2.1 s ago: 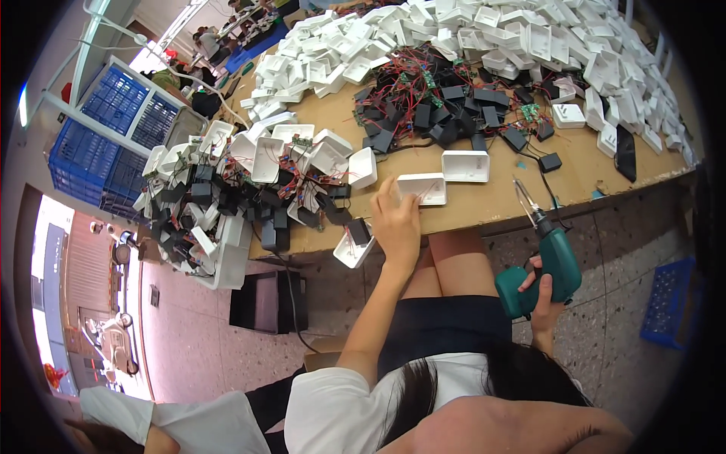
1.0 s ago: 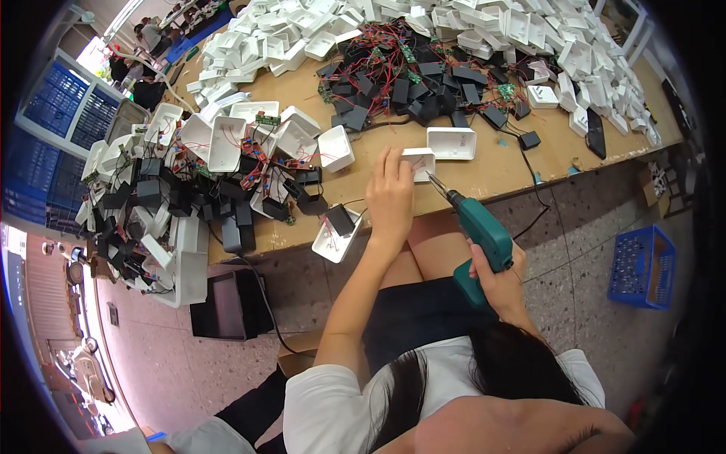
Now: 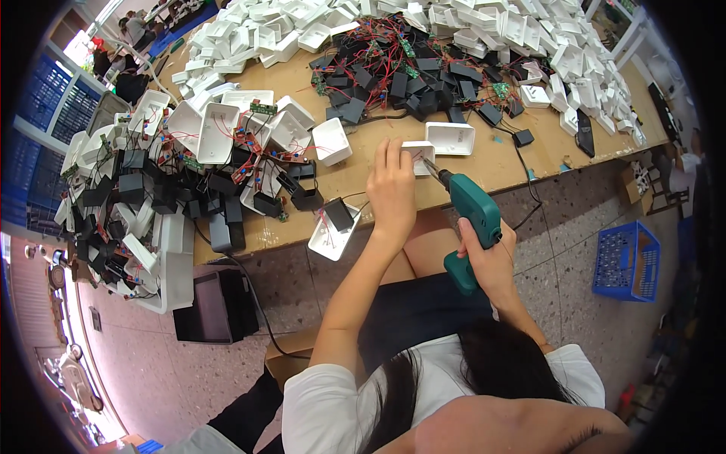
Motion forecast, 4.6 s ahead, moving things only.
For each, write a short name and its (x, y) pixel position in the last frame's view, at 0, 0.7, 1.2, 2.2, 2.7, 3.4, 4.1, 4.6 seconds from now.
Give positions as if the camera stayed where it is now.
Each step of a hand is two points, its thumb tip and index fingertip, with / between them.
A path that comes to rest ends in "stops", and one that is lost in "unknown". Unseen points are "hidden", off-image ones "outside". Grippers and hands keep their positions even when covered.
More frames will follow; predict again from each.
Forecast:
green soldering gun: (475, 208) (482, 212) (531, 234) (642, 301) (647, 241) (650, 187) (640, 188) (617, 191)
black battery with wired circuit board: hidden hidden hidden hidden hidden hidden (362, 77) (383, 170)
right hand: (459, 222)/(463, 219) (469, 224)/(471, 227) (515, 250)/(508, 246) (636, 314)/(628, 297) (642, 254)/(634, 239) (648, 193)/(640, 184) (637, 194)/(629, 184) (615, 199)/(604, 191)

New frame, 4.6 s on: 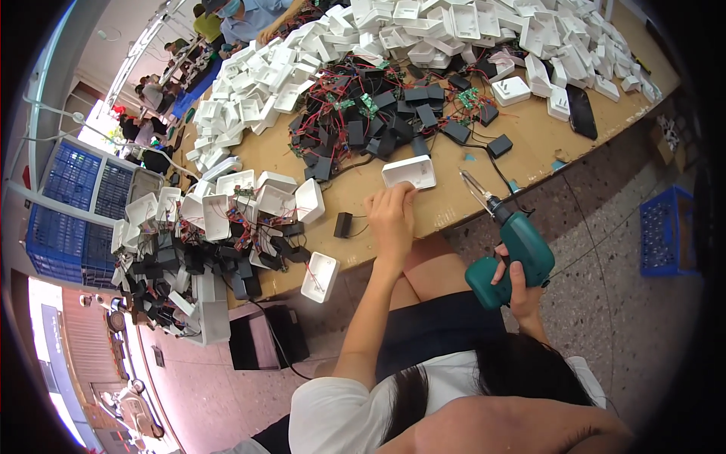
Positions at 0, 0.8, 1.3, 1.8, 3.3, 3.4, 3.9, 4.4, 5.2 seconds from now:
green soldering gun: (526, 246) (456, 218) (430, 210) (421, 210) (410, 230) (411, 233) (448, 255) (504, 284) (486, 296)
white plastic casing: (408, 174) (413, 173) (408, 175) (404, 175) (385, 183) (384, 184) (380, 188) (389, 210) (378, 211)
left hand: (415, 193)/(411, 189) (398, 170)/(393, 165) (382, 171)/(378, 168) (376, 174)/(371, 171) (363, 187)/(359, 185) unknown
right hand: (514, 262)/(501, 249) (445, 231)/(453, 227) (417, 222)/(425, 220) (409, 224)/(419, 224) (396, 243)/(403, 242) (397, 245)/(404, 243) (432, 267)/(430, 259) (488, 298)/(483, 285) (468, 313)/(465, 298)

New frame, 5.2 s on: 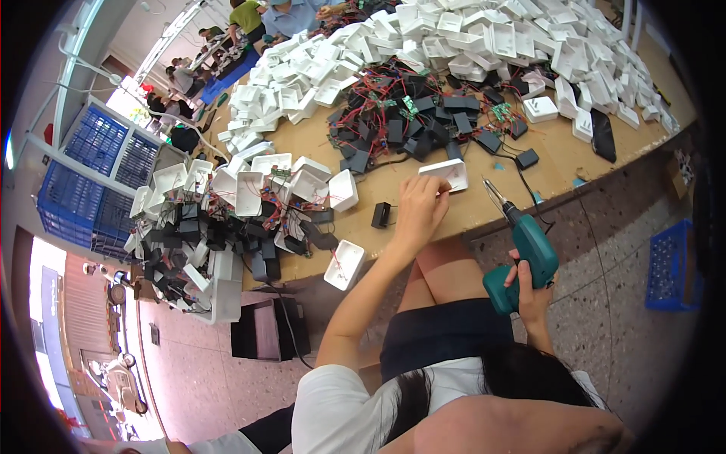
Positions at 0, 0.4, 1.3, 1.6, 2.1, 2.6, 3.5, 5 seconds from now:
green soldering gun: (534, 249) (516, 220) (472, 187) (467, 186) (457, 190) (456, 192) (574, 270) (603, 230)
white plastic casing: (444, 176) (445, 163) (435, 159) (432, 159) (426, 162) (425, 164) (436, 183) hidden
left hand: (445, 193)/(444, 188) (445, 170)/(444, 165) (430, 159)/(428, 156) (428, 161)/(426, 157) (420, 162)/(418, 160) (418, 165)/(416, 162) (432, 187)/(429, 183) (244, 90)/(215, 75)
right hand: (521, 263)/(517, 251) (503, 232)/(503, 226) (462, 196)/(467, 201) (456, 195)/(462, 201) (446, 199)/(451, 204) (445, 200)/(448, 207) (560, 280)/(551, 261) (589, 242)/(579, 223)

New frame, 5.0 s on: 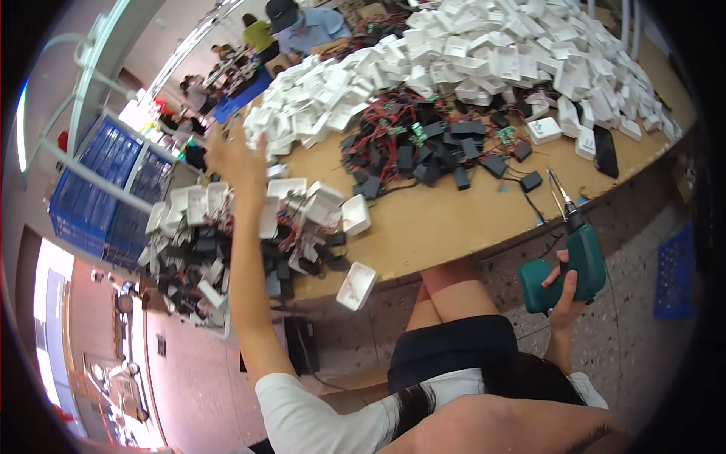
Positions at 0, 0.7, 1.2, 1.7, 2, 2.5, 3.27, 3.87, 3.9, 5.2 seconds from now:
green soldering gun: (585, 260) (620, 191) (594, 235) (589, 252) (590, 247) (604, 244) (592, 259) (587, 288) (586, 289) (488, 233)
white plastic casing: hidden (468, 73) (438, 205) (445, 213) (446, 213) (444, 216) (444, 216) (444, 216) (444, 216) (440, 210)
black battery with wired circuit board: hidden hidden hidden hidden hidden hidden (391, 238) (314, 272) (315, 273) (387, 231)
left hand: (263, 133)/(236, 119) (504, 71)/(503, 67) (476, 212)/(470, 206) (464, 217)/(460, 187) (468, 219)/(469, 184) (427, 128)/(421, 126) (419, 173)/(417, 171) (357, 174)/(357, 174) (347, 175)/(348, 175) (441, 202)/(438, 200)
right hand: (572, 271)/(564, 254) (612, 197)/(605, 188) (584, 244)/(576, 232) (578, 263)/(569, 250) (579, 257)/(571, 245) (593, 255)/(585, 241) (581, 272)/(572, 258) (573, 298)/(564, 282) (573, 300)/(564, 283) (478, 244)/(482, 239)

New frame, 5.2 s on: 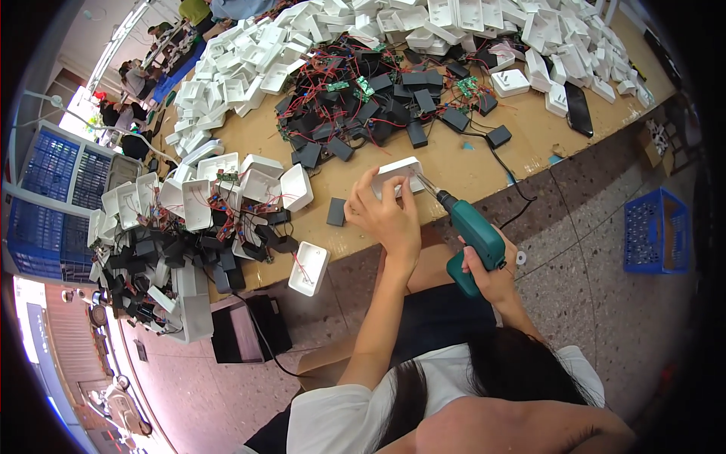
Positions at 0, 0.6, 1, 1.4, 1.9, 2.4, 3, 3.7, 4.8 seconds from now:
green soldering gun: (478, 232) (481, 235) (470, 225) (463, 210) (459, 200) (453, 205) (441, 209) (441, 215) (511, 274)
left hand: (405, 184)/(400, 182) (401, 194)/(399, 189) (395, 177)/(394, 173) (392, 166)/(392, 164) (392, 161)/(392, 158) (386, 166)/(387, 164) (379, 171)/(379, 168) (379, 175)/(378, 173) (406, 213)/(404, 207)
right hand: (464, 248)/(469, 240) (468, 252)/(467, 246) (456, 240)/(457, 236) (450, 224)/(452, 221) (447, 214)/(451, 213) (440, 220)/(447, 216) (430, 225)/(439, 222) (428, 231)/(438, 227) (494, 293)/(493, 274)

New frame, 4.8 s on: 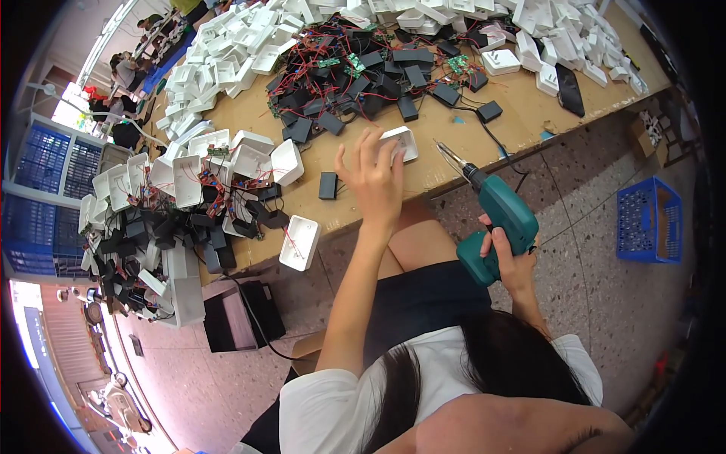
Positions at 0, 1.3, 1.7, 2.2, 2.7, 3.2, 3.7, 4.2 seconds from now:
green soldering gun: (507, 211) (459, 171) (445, 167) (437, 166) (429, 170) (440, 175) (517, 213) (471, 218)
white plastic casing: (394, 146) (386, 129) (380, 129) (378, 130) (372, 133) (375, 135) (396, 147) (399, 163)
left hand: (396, 153)/(395, 145) (389, 137)/(385, 135) (383, 138)/(379, 135) (380, 139)/(375, 136) (375, 141)/(369, 138) (377, 145)/(372, 140) (397, 156)/(394, 152) (400, 172)/(397, 167)
right hand: (492, 231)/(489, 212) (446, 187)/(452, 189) (433, 181)/(441, 180) (424, 181)/(433, 177) (416, 186)/(425, 181) (425, 192)/(431, 189) (502, 231)/(496, 218) (458, 236)/(467, 230)

